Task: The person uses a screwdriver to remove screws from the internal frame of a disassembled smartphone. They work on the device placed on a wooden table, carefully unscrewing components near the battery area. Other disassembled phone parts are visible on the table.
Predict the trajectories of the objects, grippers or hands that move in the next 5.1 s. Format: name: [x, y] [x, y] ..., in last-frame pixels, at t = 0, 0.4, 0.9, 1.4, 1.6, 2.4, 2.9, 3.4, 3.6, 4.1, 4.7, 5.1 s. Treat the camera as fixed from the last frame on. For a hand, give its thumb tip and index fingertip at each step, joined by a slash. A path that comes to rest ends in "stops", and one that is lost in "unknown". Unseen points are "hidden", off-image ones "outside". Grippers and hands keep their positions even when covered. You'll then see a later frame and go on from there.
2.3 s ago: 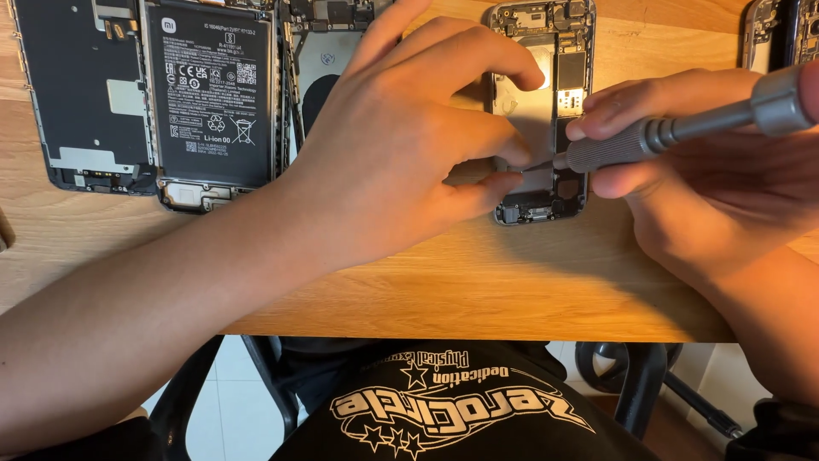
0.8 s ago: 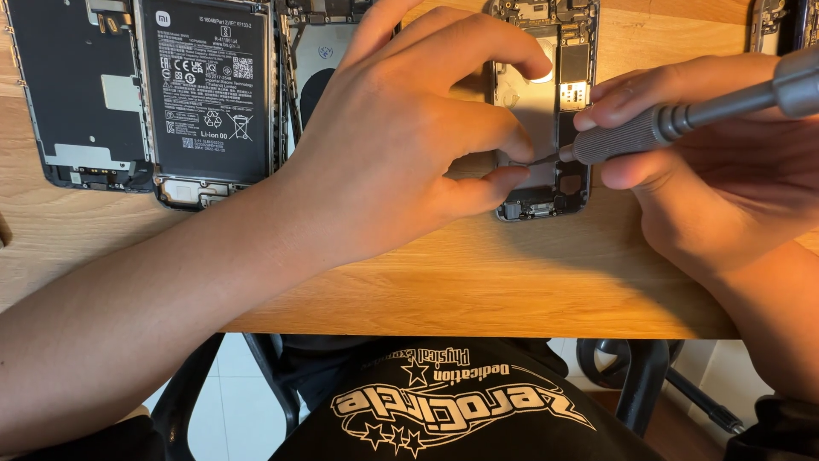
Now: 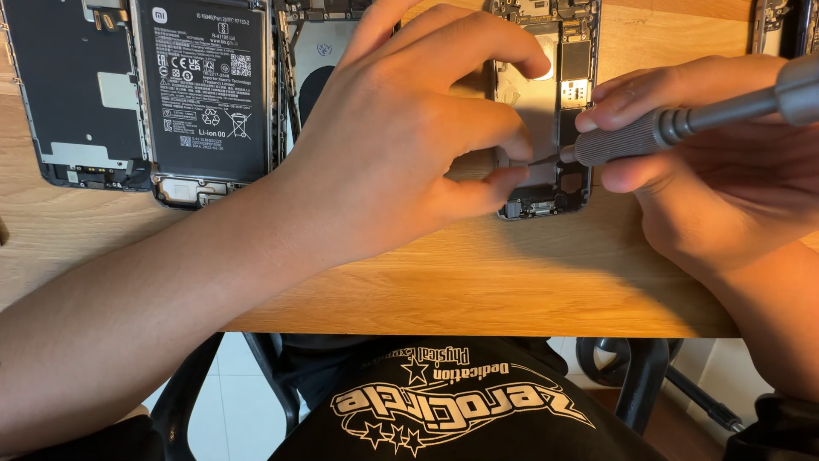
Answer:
silver precision screwdriver: [673, 125] [731, 115] [720, 87] [685, 91] [676, 96] [656, 152] [652, 151] [652, 137] [655, 136] [663, 136] [653, 154] [645, 149]
small silver phone frame without battery: [545, 105] [544, 102] [525, 89] [521, 88] [521, 88] [522, 90] [520, 90] [519, 89] [521, 91] [519, 82] [521, 90] [523, 96]
left hand: [535, 160]/[506, 169] [519, 185]/[484, 177] [499, 190]/[469, 159] [498, 195]/[467, 153] [497, 191]/[466, 153] [495, 189]/[464, 151] [496, 186]/[457, 152] [498, 189]/[461, 149] [499, 189]/[466, 150] [499, 190]/[468, 153] [500, 199]/[471, 160] [493, 193]/[465, 176]
right hand: [611, 158]/[623, 122] [675, 152]/[679, 113] [650, 121]/[676, 90] [629, 152]/[783, 30] [626, 162]/[770, 38] [586, 214]/[745, 152] [634, 167]/[751, 147] [624, 185]/[753, 120] [625, 135]/[762, 99] [654, 174]/[768, 108] [615, 206]/[725, 145] [585, 213]/[718, 140]

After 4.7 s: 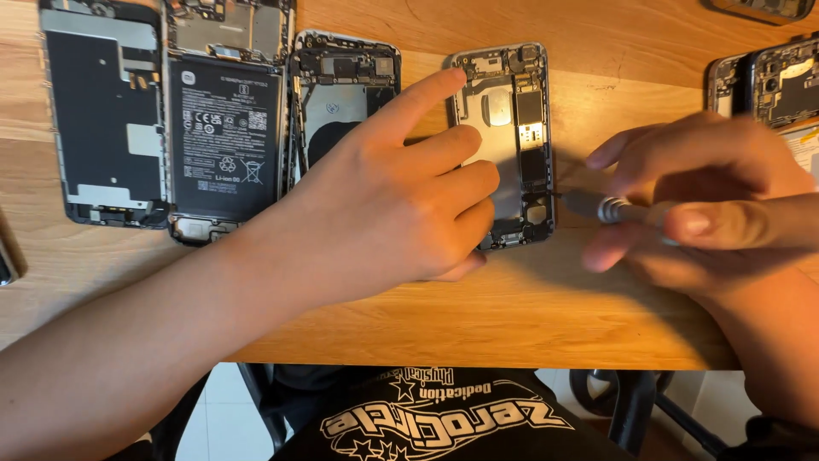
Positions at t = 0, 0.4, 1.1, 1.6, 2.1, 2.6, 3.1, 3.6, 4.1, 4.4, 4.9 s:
silver precision screwdriver: [618, 210] [610, 207] [618, 186] [651, 180] [680, 143] [611, 111] [596, 112] [591, 109] [700, 88] [673, 107] [677, 121]
small silver phone frame without battery: [503, 146] [504, 152] [503, 150] [503, 150] [535, 205] [538, 233] [535, 233] stops
left hand: [485, 241]/[458, 206] [479, 236]/[453, 222] [480, 235]/[456, 217] [482, 242]/[470, 223] [522, 257]/[500, 274] [513, 264]/[486, 302] [510, 263]/[484, 299] [509, 263]/[484, 299] [532, 261]/[525, 275] [542, 246]/[544, 234] [548, 238]/[538, 236]
right hand: [589, 251]/[672, 212] [562, 258]/[666, 207] [620, 195]/[688, 155] [629, 197]/[755, 153] [636, 138]/[809, 115] [583, 116]/[715, 73] [569, 120]/[690, 59] [564, 124]/[680, 65] [633, 148]/[631, 111] [636, 156]/[631, 115] [659, 157]/[652, 113]

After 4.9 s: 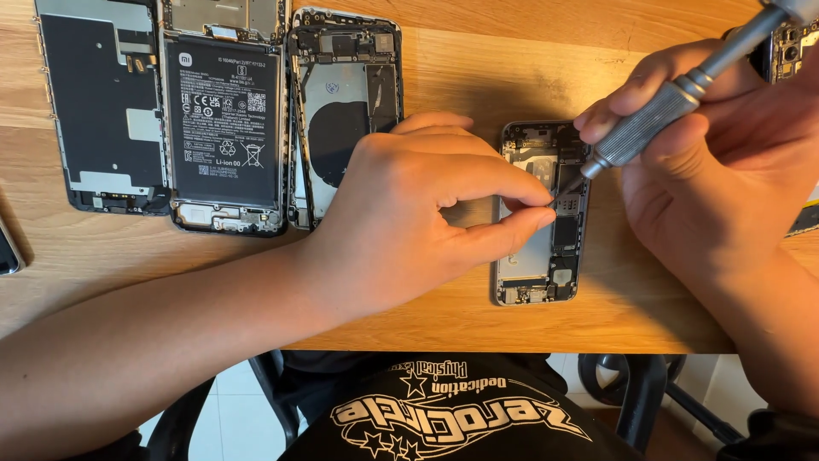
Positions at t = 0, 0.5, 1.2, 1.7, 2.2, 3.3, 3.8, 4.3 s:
silver precision screwdriver: [688, 88] [696, 100] [694, 105] [705, 89] [598, 103] [588, 109] [582, 110] [581, 118]
left hand: [556, 211]/[547, 209] [548, 213]/[540, 201] [544, 207]/[539, 202] [538, 232]/[525, 151] [510, 217]/[498, 116] [508, 222]/[494, 119] [507, 221]/[498, 120] [503, 226]/[489, 124]
right hand: [670, 126]/[662, 83] [674, 140]/[651, 102] [677, 144]/[653, 105] [628, 120]/[631, 94] [583, 105]/[694, 55] [570, 106]/[672, 64] [570, 104]/[651, 62] [573, 122]/[643, 89]

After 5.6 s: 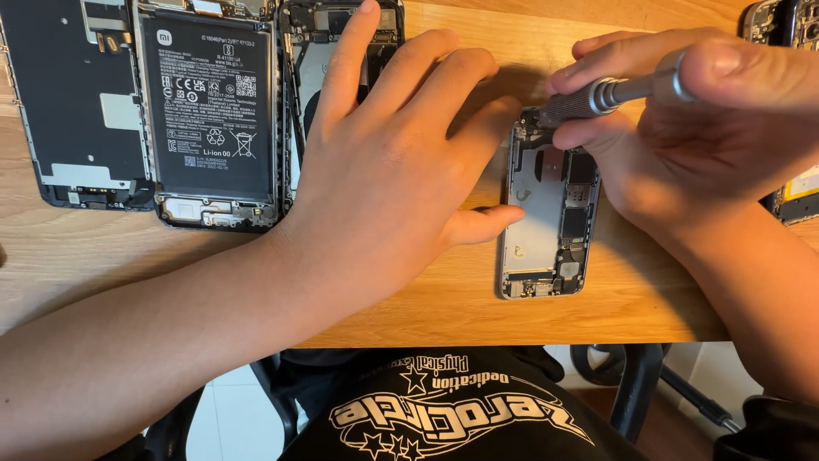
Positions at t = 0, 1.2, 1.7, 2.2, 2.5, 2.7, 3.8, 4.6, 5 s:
silver precision screwdriver: [608, 93] [686, 71] [671, 89] [647, 120] [670, 97] [660, 104] [753, 5] outside outside
small silver phone frame without battery: [550, 204] [556, 198] [556, 199] [556, 199] [554, 201] [556, 201] [563, 215] [599, 210] [581, 207]
opened phone with yellow-edged battery: [800, 179] [800, 179] [800, 179] [800, 179] [800, 179] [800, 179] [800, 179] [800, 179] outside
left hand: [512, 216]/[499, 110] [519, 205]/[517, 120] [516, 207]/[517, 118] [522, 209]/[513, 123] [519, 207]/[515, 119] [517, 206]/[535, 123] [551, 196]/[572, 128] [552, 322]/[675, 124] [554, 307]/[656, 133]
right hand: [578, 100]/[714, 35] [625, 99]/outside [613, 113]/[790, 40] [611, 123]/[761, 88] [600, 145]/[785, 72] [649, 101]/[773, 60] outside [776, 199]/outside [777, 157]/outside

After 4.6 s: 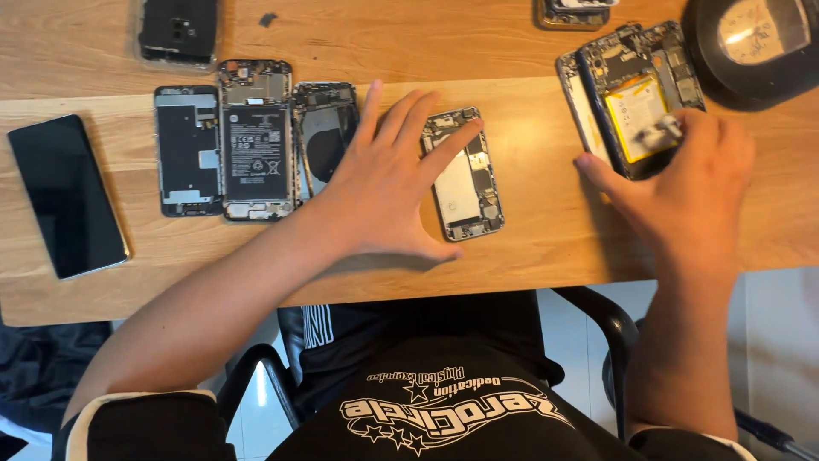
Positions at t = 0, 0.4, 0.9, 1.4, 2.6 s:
silver precision screwdriver: [655, 133] [643, 132] [700, 143] [644, 164] [584, 191]
small silver phone frame without battery: [462, 174] [456, 176] [450, 170] [450, 173] [438, 165]
opened phone with yellow-edged battery: [631, 100] [617, 100] [664, 100] [613, 120] [547, 131]
left hand: [463, 257]/[479, 121] [466, 249]/[478, 128] [462, 241]/[470, 123] [459, 244]/[470, 128] [449, 240]/[459, 114]
right hand: [587, 161]/[683, 116] [593, 141]/[659, 117] [641, 138]/[699, 147] [598, 159]/[656, 129] [534, 181]/[590, 137]

